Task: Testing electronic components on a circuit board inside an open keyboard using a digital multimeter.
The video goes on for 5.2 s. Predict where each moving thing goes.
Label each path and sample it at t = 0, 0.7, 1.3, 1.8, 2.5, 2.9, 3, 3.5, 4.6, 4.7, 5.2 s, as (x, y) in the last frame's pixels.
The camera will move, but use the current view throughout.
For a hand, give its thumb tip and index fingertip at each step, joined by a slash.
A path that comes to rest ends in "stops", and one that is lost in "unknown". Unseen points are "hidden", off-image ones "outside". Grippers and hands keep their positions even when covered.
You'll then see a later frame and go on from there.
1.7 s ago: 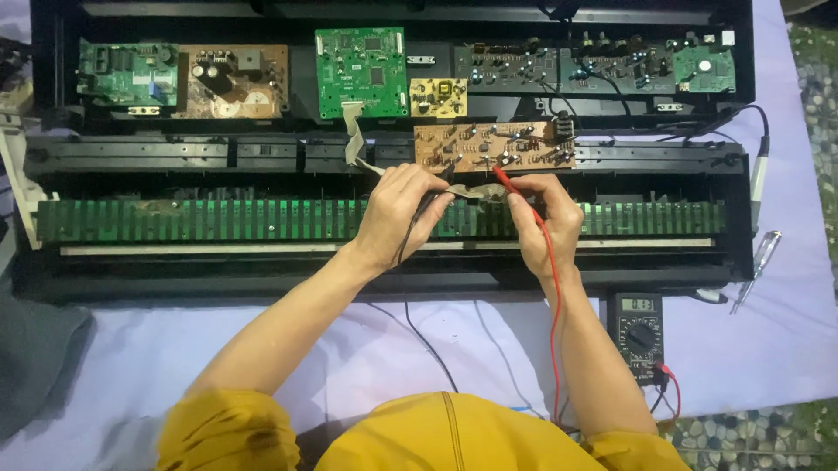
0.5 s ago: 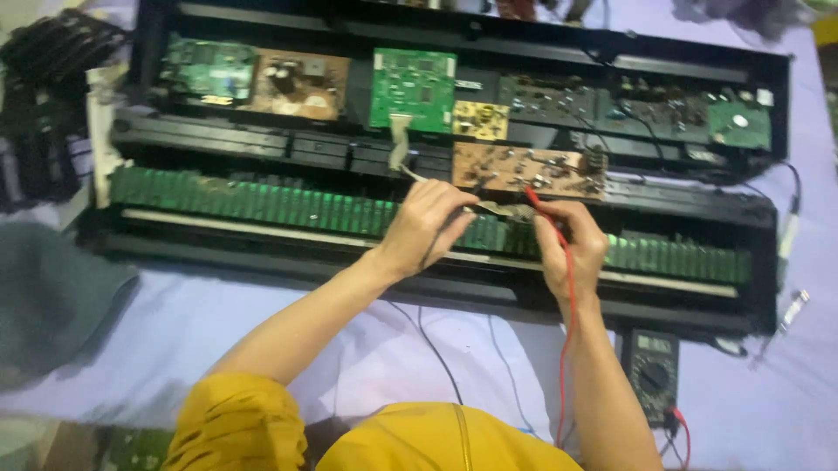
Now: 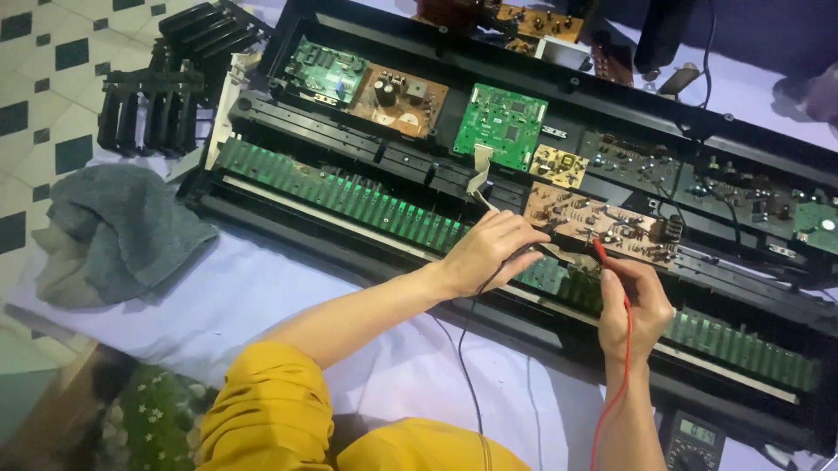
red multimeter probe: (605, 258) (601, 259) (609, 267) (615, 273) (625, 276) stops
black multimeter probe: (533, 239) (532, 238) (539, 242) (552, 242) (542, 236) (534, 236) (537, 233) (541, 236) (538, 242) stops
left hand: (544, 254)/(548, 238) (540, 250)/(547, 237) (545, 257)/(560, 242) (549, 257)/(565, 243) (547, 247)/(558, 234) (543, 243)/(549, 231) (543, 243)/(552, 230) (546, 246)/(555, 234) (549, 249)/(555, 241) (550, 249)/(555, 241) (544, 244)/(550, 236)
right hand: (607, 270)/(609, 264) (606, 272)/(608, 267) (613, 278)/(612, 273) (612, 281)/(616, 274) (632, 283)/(627, 276) stops

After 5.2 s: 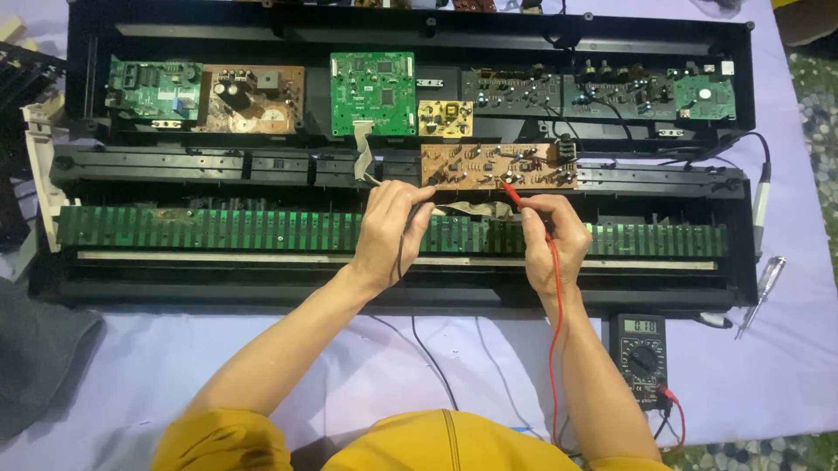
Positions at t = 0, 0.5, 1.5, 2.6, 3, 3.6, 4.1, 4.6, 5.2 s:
black multimeter probe: (420, 199) (412, 192) (419, 189) (421, 191) (421, 190) (422, 192) (435, 205) (443, 205) (446, 204)
left hand: (433, 200)/(436, 190) (424, 193)/(425, 179) (430, 196)/(431, 179) (431, 197)/(434, 181) (430, 196)/(433, 181) (432, 197)/(435, 182) (443, 211)/(449, 198) (450, 214)/(454, 200) (452, 214)/(455, 200)

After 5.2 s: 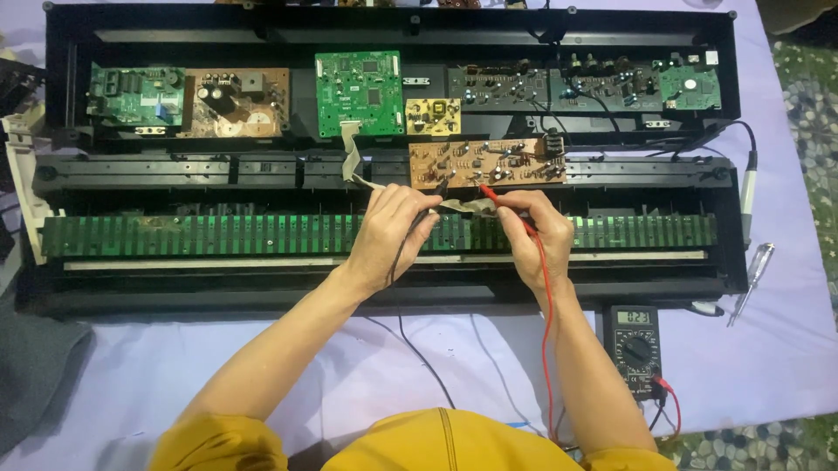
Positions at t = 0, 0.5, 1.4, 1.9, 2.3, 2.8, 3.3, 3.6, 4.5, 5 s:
red multimeter probe: (498, 201) (502, 197) (507, 195) (505, 198) (535, 196) (528, 197) stops
right hand: (502, 207)/(497, 200) (507, 204)/(503, 197) (509, 200)/(506, 195) (510, 202)/(507, 197) (540, 201)/(535, 200) stops

